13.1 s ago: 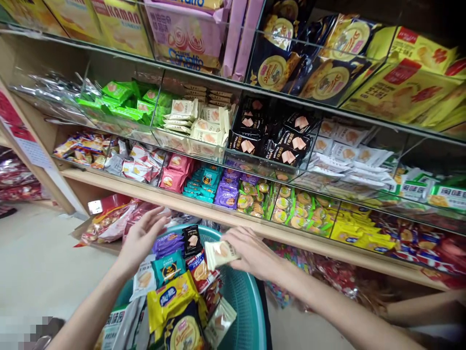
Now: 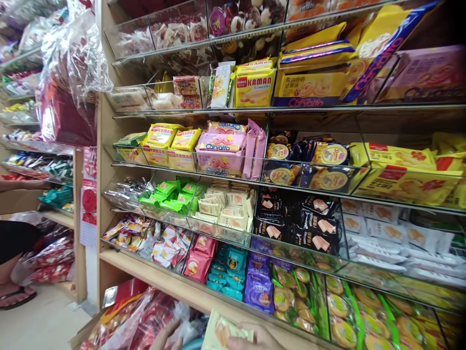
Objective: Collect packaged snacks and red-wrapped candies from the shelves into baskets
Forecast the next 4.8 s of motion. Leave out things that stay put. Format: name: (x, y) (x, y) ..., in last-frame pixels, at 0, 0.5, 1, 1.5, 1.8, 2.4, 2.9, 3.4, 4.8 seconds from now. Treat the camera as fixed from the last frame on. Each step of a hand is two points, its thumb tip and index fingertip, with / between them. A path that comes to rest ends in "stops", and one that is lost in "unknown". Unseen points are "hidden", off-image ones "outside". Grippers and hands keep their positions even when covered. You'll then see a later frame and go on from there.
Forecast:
cream wafer packet stack: (224, 334) (225, 345) outside (224, 333) (221, 328) (225, 334) outside outside outside

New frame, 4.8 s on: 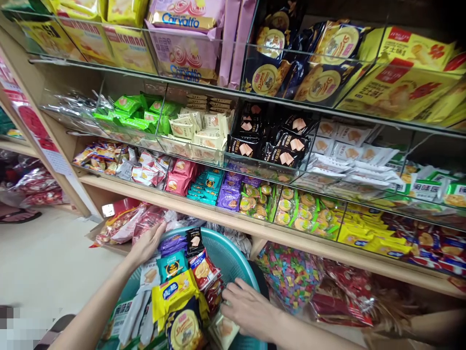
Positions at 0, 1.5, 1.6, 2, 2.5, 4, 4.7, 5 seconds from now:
cream wafer packet stack: (224, 329) hidden hidden hidden hidden hidden hidden (212, 303)
cream wafer packet stack: (182, 127) (182, 127) (182, 127) (182, 127) (175, 126) (163, 104) (184, 230) (189, 230)
left hand: (167, 224)/(169, 230) (160, 241)/(170, 229) (159, 242)/(170, 229) (156, 244)/(168, 229) unknown

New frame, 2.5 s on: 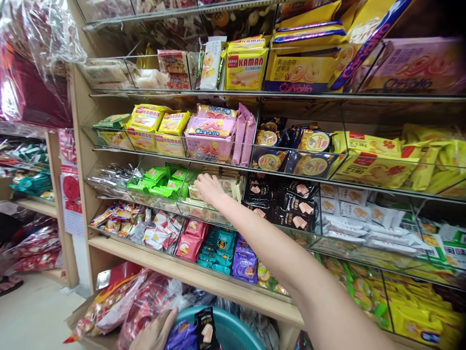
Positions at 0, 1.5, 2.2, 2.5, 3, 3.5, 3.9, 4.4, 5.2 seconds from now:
cream wafer packet stack: (197, 192) (194, 182) (204, 317) (208, 316) (208, 338) (218, 348) outside outside outside
right hand: (199, 191)/(197, 188) (200, 191)/(201, 187) (211, 331)/(216, 320) (212, 333)/(216, 315) outside/(211, 319) outside/(222, 336) outside/(248, 347) outside outside

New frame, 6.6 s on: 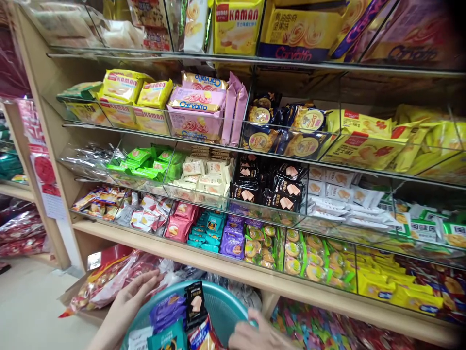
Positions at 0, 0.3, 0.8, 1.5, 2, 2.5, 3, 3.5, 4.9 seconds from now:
pair of cream wafer packets: (194, 167) (194, 167) (194, 167) (191, 162) (191, 166) (190, 163) (189, 159) (199, 277) (212, 313)
left hand: (159, 276)/(161, 272) (165, 282)/(166, 279) (159, 285)/(163, 281) (160, 285)/(163, 281) (159, 285)/(164, 281) (160, 285)/(164, 281) (161, 285)/(164, 281) (176, 276)/(182, 269) (197, 303)/(202, 279)

